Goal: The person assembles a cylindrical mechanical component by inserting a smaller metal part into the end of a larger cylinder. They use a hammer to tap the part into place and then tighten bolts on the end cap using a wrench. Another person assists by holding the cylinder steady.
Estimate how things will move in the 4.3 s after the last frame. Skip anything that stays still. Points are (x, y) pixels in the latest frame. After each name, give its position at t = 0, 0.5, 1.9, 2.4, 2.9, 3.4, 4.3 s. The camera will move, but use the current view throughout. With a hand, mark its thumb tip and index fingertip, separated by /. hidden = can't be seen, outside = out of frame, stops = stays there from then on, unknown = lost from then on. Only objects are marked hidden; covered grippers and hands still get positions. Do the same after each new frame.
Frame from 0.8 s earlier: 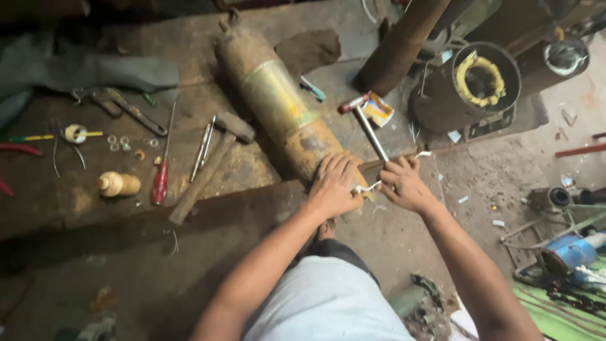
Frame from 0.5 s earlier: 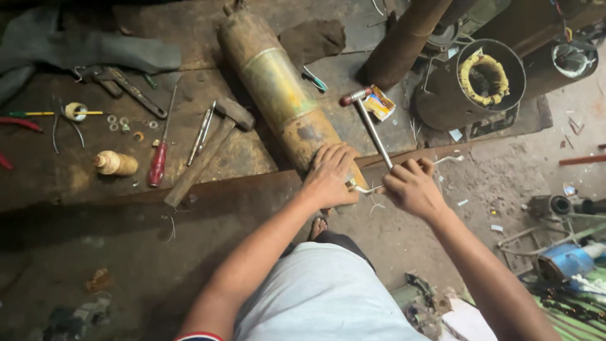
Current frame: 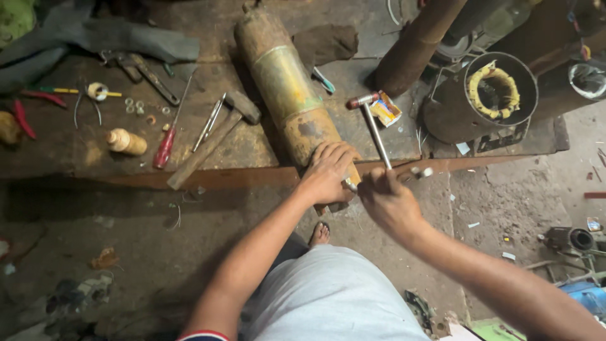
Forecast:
long offset ring wrench: (386, 181) (403, 173) (395, 172) (380, 182) (408, 180) (398, 174) (387, 183)
left hand: (349, 196)/(355, 155) (351, 189)/(354, 154) (354, 210)/(352, 210) (353, 209)/(354, 208) (358, 208)/(351, 208) stops
right hand: (372, 193)/(376, 185) (371, 186)/(377, 181) (376, 186)/(386, 180) (374, 188)/(376, 182) (379, 185)/(388, 179) (374, 181)/(378, 176) (375, 188)/(376, 181)

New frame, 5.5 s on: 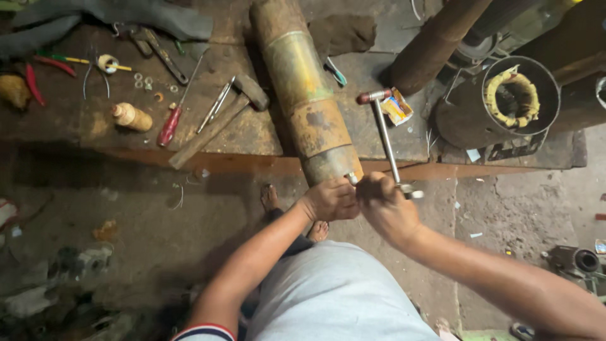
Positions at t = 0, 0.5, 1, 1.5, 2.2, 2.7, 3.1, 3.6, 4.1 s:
long offset ring wrench: (383, 186) (400, 177) (421, 182) (416, 177) (364, 106) (345, 89) stops
wooden-handled sledge hammer: (214, 125) (214, 125) (214, 125) (214, 125) (214, 125) (225, 114) (234, 101) (305, 231) (274, 241)
large rusty metal cylinder: (304, 94) (304, 87) (308, 90) (308, 91) (309, 99) (309, 89) (301, 76) (272, 76) (271, 85)
left hand: (357, 211)/(355, 209) (357, 208)/(355, 209) (358, 209)/(356, 209) (357, 209)/(355, 210) (347, 211)/(346, 206) (218, 146)/(195, 132) (227, 148)/(211, 149) (258, 167)/(274, 138) (265, 139)/(307, 103)
right hand: (380, 192)/(383, 189) (380, 186)/(390, 182) (387, 190)/(395, 183) (388, 184)/(395, 181) (374, 120)/(368, 101) (375, 151)/(375, 138) (341, 187)/(341, 176) (314, 229)/(331, 228) (301, 249)/(302, 246)

